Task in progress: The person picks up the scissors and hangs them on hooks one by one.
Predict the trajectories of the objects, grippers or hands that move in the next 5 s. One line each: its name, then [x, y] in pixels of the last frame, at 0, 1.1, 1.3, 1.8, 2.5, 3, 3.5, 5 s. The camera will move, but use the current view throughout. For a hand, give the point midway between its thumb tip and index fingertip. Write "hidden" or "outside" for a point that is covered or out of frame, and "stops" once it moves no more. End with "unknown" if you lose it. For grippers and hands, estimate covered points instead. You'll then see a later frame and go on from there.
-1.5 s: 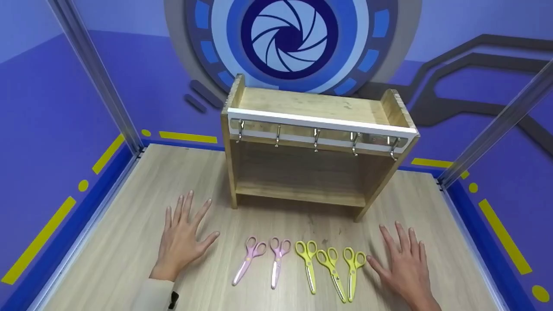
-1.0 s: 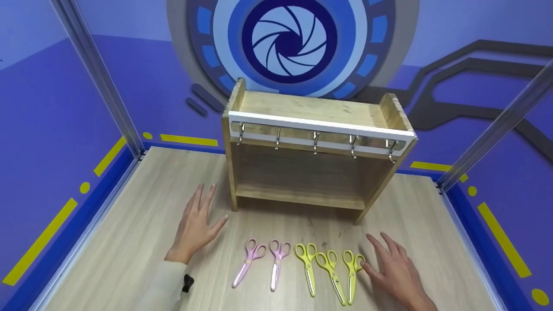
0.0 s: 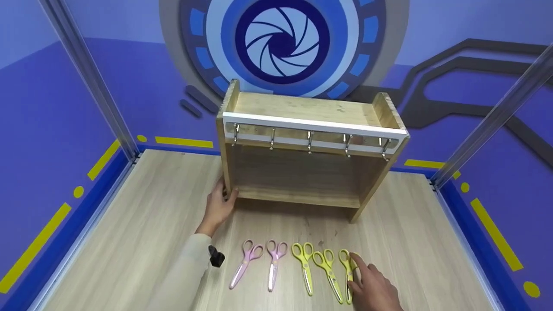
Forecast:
yellow scissors: [349, 270] [357, 266] [357, 266] [358, 264] [377, 208] [383, 173] [377, 171] [373, 169]
right hand: [352, 271] [372, 279] [373, 279] [372, 277] [389, 218] [393, 187] [387, 186] [374, 188]

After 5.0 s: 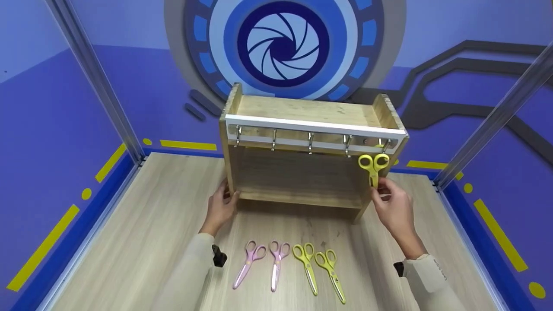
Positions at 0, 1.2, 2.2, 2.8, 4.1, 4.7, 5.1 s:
yellow scissors: [331, 273] [331, 273] [332, 267] [336, 263] [340, 261] [348, 227] [351, 191]
right hand: [375, 188] [348, 253] [340, 282] [347, 277] [354, 272] [361, 238] [362, 204]

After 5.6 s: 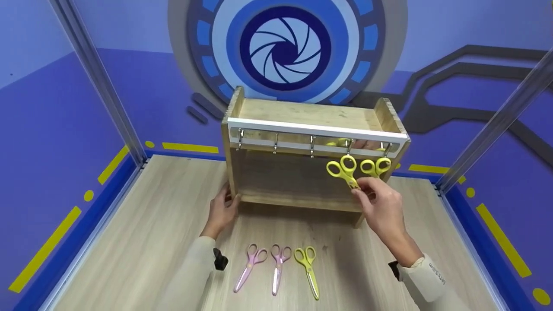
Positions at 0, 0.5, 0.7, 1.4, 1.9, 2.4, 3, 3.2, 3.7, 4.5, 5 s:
right hand: [357, 190] [352, 189] [348, 189] [341, 189] [340, 190] [341, 190] [339, 207] [331, 226] [313, 260] [312, 275] [321, 276]

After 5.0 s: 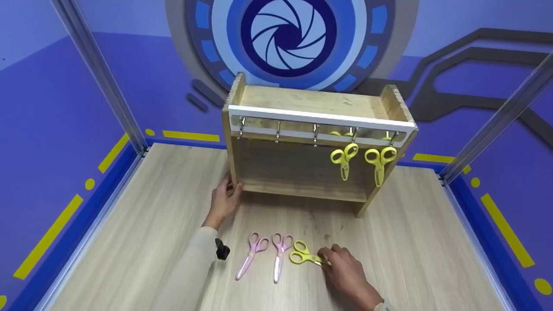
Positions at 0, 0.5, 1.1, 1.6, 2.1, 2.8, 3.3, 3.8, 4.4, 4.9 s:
yellow scissors: [309, 257] [313, 252] [313, 251] [317, 236] [318, 193] [315, 162] [312, 161] [310, 158] stops
right hand: [323, 264] [328, 261] [329, 260] [333, 246] [331, 206] [323, 183] [320, 183] [316, 180] stops

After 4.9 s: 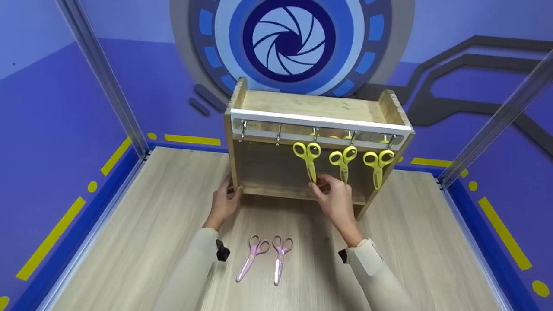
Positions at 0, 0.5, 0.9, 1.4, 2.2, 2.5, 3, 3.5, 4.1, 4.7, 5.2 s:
pink scissors: [281, 257] [281, 257] [281, 257] [279, 254] [299, 252] [304, 251] [305, 247] [304, 247] [304, 244] [295, 195] [280, 162]
right hand: [314, 185] [301, 220] [283, 254] [278, 268] [306, 264] [317, 258] [318, 257] [317, 256] [318, 253] [310, 207] [292, 181]

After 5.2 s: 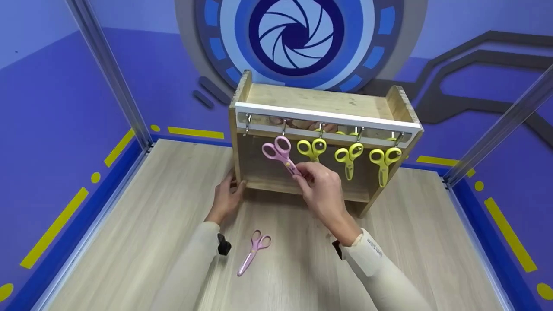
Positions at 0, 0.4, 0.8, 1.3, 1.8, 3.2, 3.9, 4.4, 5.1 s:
right hand: [297, 177] [293, 176] [290, 176] [285, 175] [284, 175] [285, 199] [255, 251] [252, 260] [269, 253]

